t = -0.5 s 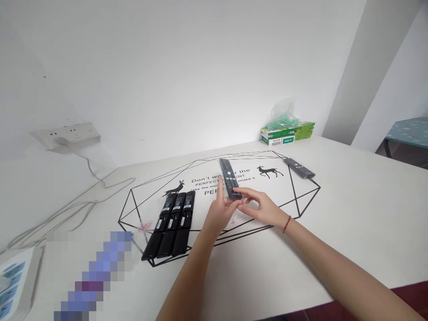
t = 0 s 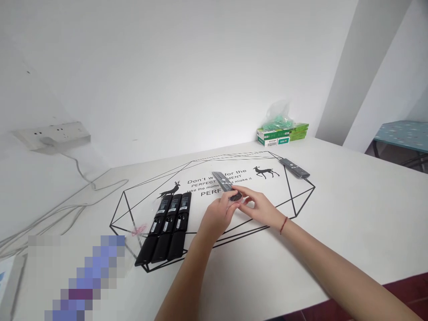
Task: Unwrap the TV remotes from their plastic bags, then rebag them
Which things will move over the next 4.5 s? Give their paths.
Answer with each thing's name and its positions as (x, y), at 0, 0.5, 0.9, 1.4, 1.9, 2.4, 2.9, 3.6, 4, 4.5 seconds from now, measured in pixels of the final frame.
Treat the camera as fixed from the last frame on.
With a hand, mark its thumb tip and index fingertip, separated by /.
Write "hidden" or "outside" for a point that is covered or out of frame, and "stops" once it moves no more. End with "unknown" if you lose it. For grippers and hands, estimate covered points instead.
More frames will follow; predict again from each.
black remote in clear bag: (227, 185) (228, 181) (229, 186) (232, 185) (238, 187) (236, 187) (235, 183) (241, 183) (260, 176) (271, 169)
left hand: (237, 204)/(237, 194) (235, 203)/(233, 185) (229, 197)/(232, 189) (228, 196)/(233, 187) (235, 200)/(245, 193) (234, 199)/(242, 193) (234, 193)/(231, 190) (239, 194)/(235, 182) (257, 183)/(261, 178) (276, 173)/(275, 172)
right hand: (239, 204)/(230, 188) (242, 198)/(232, 186) (245, 197)/(231, 190) (242, 185)/(239, 198) (244, 185)/(243, 195) (243, 192)/(242, 197) (241, 195)/(242, 192) (245, 200)/(245, 192) (265, 191)/(261, 183) (267, 200)/(258, 195)

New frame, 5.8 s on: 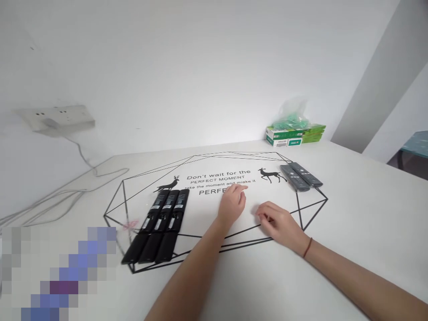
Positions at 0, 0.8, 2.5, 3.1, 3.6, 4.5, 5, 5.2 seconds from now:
black TV remote: (179, 210) (183, 210) (211, 197) (209, 199) (212, 197) (232, 200) (232, 199) (231, 203)
black battery cover: (166, 248) (176, 249) (225, 213) (219, 214) (221, 213) hidden hidden hidden
left hand: (242, 192)/(250, 187) (182, 204)/(183, 206) (203, 190)/(216, 190) (199, 190)/(219, 194) (203, 190)/(220, 196) (232, 199)/(227, 184) (172, 189)/(175, 181) (134, 215)/(135, 211)
right hand: (265, 216)/(257, 219) (175, 262)/(175, 239) (226, 217)/(220, 207) (224, 225)/(215, 207) (228, 224)/(216, 210) (228, 224)/(227, 206) (226, 225)/(230, 211) (226, 228)/(229, 216)

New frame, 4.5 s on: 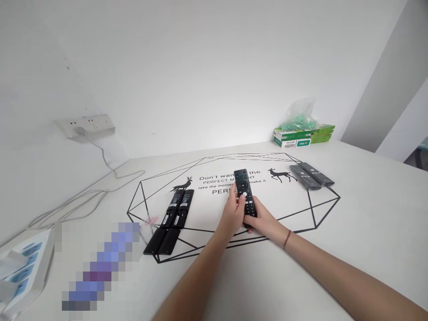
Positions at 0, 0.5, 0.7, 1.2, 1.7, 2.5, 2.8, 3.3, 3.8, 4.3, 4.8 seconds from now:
black TV remote: (245, 197) (245, 196) (244, 199) (245, 197) (241, 200) (229, 211) (230, 210) (230, 204) (226, 194) (233, 185) (231, 180)
clear plastic bag: hidden hidden (136, 229) (138, 229) (167, 188) (167, 184) (191, 183) (204, 182) (223, 187) (232, 183) (230, 179)
left hand: (246, 195)/(239, 182) (190, 186)/(191, 179) (154, 211)/(155, 208) (153, 216)/(150, 210) (157, 183)/(154, 184) (171, 182)/(169, 185) (187, 178)/(186, 181) (218, 189)/(213, 184) (232, 193)/(231, 193) (244, 203)/(243, 203) (243, 206)/(241, 198)
right hand: (243, 219)/(240, 203) (241, 219)/(243, 207) (241, 222)/(243, 212) (241, 222)/(244, 211) (242, 226)/(243, 215) (243, 235)/(239, 225) (242, 233)/(238, 224) (238, 233)/(233, 207) (237, 221)/(237, 199) (244, 210)/(241, 197) (246, 206)/(243, 195)

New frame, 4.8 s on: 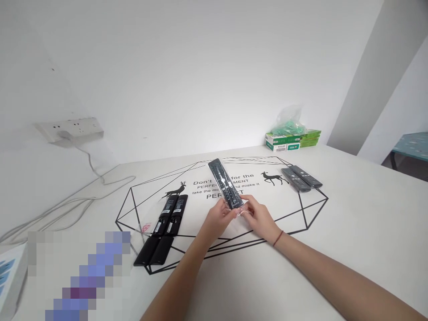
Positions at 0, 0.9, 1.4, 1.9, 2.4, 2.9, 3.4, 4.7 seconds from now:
black TV remote: (225, 185) (230, 181) (233, 182) (241, 196) (243, 189) (232, 187) (231, 191) (278, 177)
clear plastic bag: (225, 183) (230, 180) (232, 181) (241, 195) (243, 188) (232, 186) (230, 189) (278, 177)
left hand: (238, 209)/(236, 202) (240, 213)/(233, 192) (238, 214)/(234, 207) (234, 208)/(233, 217) (235, 210)/(238, 209) (232, 197)/(230, 194) (238, 206)/(230, 194) (227, 201)/(220, 192)
right hand: (241, 210)/(238, 199) (246, 208)/(238, 191) (246, 210)/(238, 195) (250, 207)/(239, 195) (254, 209)/(244, 196) (249, 209)/(235, 201) (238, 207)/(233, 206) (279, 186)/(279, 180)

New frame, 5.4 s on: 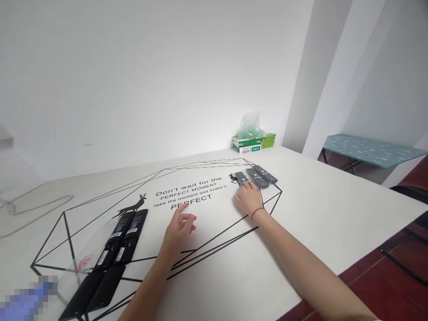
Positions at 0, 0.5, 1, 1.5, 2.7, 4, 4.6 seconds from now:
black TV remote: (132, 235) (132, 235) (132, 235) (128, 231) (141, 234) (101, 229) (152, 229)
black battery cover: (107, 286) (107, 286) hidden hidden hidden (143, 282) (177, 240)
left hand: (193, 215)/(189, 205) (193, 217)/(195, 210) (140, 228)/(141, 223) (138, 230)/(137, 225) (151, 233)/(144, 217) (135, 210)/(129, 201) (170, 207)/(184, 201)
right hand: (239, 194)/(239, 188) (237, 194)/(242, 187) (209, 222)/(206, 218) outside/(114, 311) outside/(112, 312) (144, 303)/(139, 269) (184, 252)/(174, 228)

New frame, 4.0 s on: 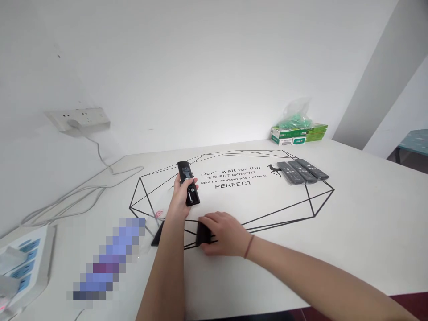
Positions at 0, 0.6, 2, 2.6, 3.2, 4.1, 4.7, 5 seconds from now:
black TV remote: (188, 183) (228, 188) (232, 184) (236, 188) (241, 185) (248, 187) stops
black battery cover: (203, 232) (231, 207) (230, 203) hidden hidden hidden hidden hidden
clear plastic bag: (158, 215) (158, 215) (158, 215) (158, 215) (158, 215) (158, 207) (171, 167) (203, 179)
left hand: (194, 179)/(187, 171) (221, 181)/(230, 179) (222, 182)/(229, 180) (234, 187)/(232, 187) (227, 183)/(234, 184) (165, 206)/(161, 200) (169, 175)/(168, 174) (190, 173)/(187, 176)
right hand: (202, 247)/(197, 223) (234, 219)/(228, 197) (235, 213)/(226, 200) (237, 208)/(233, 198) (239, 207)/(238, 199) (235, 204)/(237, 205) (235, 202)/(237, 205) (238, 203)/(240, 205)

